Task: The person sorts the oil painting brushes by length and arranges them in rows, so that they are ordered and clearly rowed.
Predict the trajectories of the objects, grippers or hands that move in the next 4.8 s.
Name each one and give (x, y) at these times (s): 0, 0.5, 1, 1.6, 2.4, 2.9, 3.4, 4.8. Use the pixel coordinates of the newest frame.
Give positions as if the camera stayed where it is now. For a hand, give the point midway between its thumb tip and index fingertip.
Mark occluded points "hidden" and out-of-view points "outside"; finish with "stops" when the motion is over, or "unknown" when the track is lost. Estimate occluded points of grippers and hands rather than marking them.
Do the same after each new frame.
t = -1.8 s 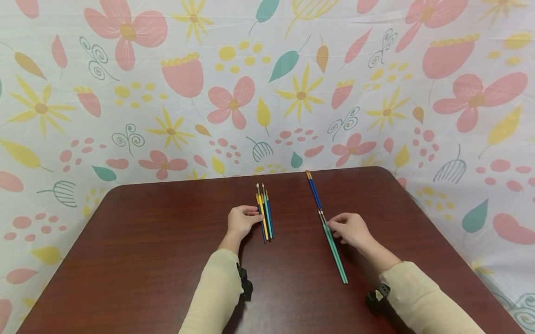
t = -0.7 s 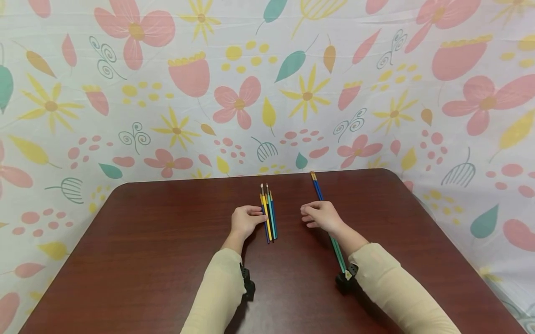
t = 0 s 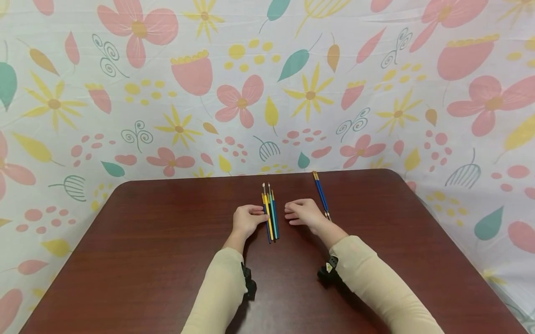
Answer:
blue paintbrush: (275, 214) (275, 214) (275, 215) (274, 215) (281, 212) (288, 207) (299, 202) (326, 191)
right hand: (295, 205) (288, 203) (285, 206) (280, 210) (287, 206) (296, 202) (306, 196) (334, 186)

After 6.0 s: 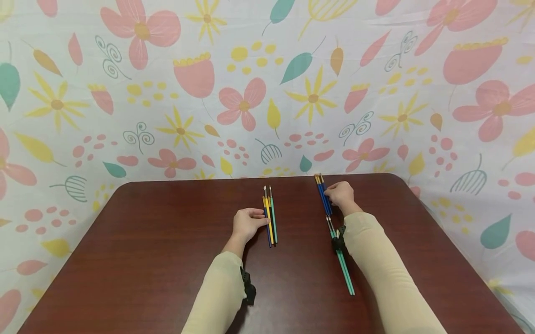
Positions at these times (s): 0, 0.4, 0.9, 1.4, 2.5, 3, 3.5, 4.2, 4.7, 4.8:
right hand: (334, 191) (335, 191) (336, 189) (329, 190) (304, 200) (293, 203) (287, 204) (280, 207) stops

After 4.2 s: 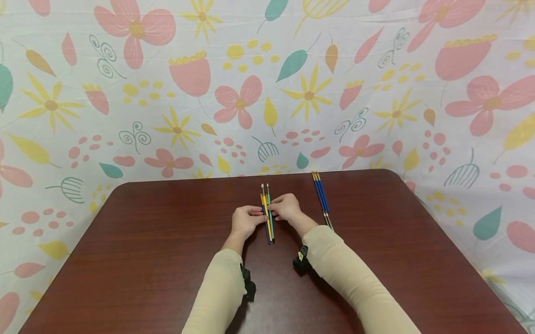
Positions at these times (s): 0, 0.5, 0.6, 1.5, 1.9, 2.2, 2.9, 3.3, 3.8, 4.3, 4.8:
long green paintbrush: (271, 213) (272, 212) (272, 212) (290, 211) (300, 212) (308, 213) (328, 221) (337, 227) (342, 237) (344, 245) (345, 249)
right hand: (278, 204) (277, 206) (278, 206) (296, 204) (307, 204) (315, 205) (334, 212) (344, 219) (349, 231) (351, 239) (350, 244)

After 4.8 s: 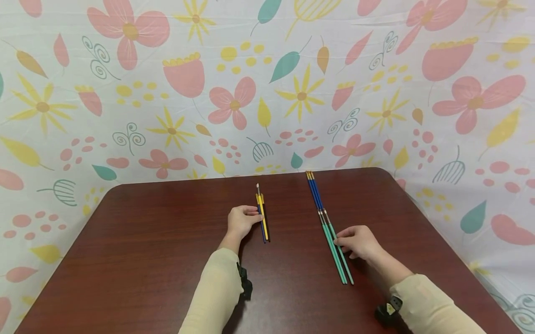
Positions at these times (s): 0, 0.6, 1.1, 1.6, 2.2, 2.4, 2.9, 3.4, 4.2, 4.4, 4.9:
right hand: (344, 241) (343, 240) (344, 231) (331, 217) (313, 208) (308, 207) (299, 206) (291, 205) (278, 206) (278, 205) (274, 209)

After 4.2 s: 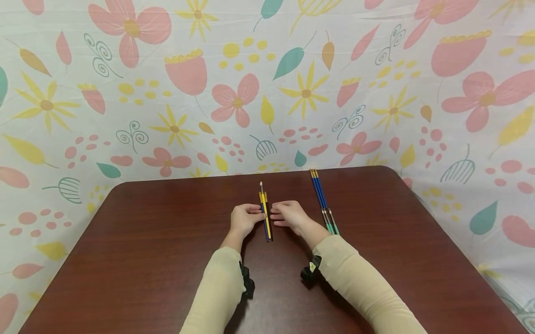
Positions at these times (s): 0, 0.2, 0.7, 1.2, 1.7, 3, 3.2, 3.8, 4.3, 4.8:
black paintbrush: (269, 216) (269, 216) (268, 216) (268, 215) (270, 213) (311, 194) (318, 191) (326, 187) stops
right hand: (281, 205) (282, 204) (277, 208) (274, 209) (276, 206) (319, 185) (325, 183) (333, 180) stops

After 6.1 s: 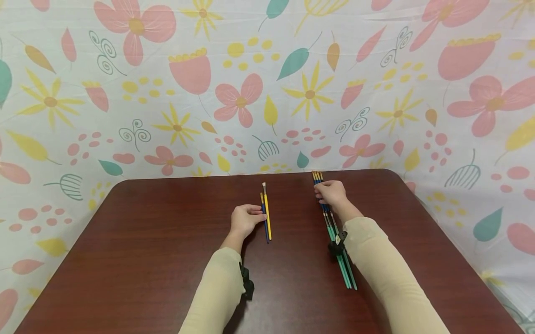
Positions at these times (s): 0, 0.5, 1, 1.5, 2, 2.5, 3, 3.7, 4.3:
yellow paintbrush: (267, 213) (267, 213) (267, 212) (267, 213) (267, 212) (267, 212) (267, 212) (268, 211) (280, 211)
right hand: (324, 185) (313, 189) (300, 196) (286, 201) (279, 203) (278, 203) (274, 206) (275, 206) (286, 206)

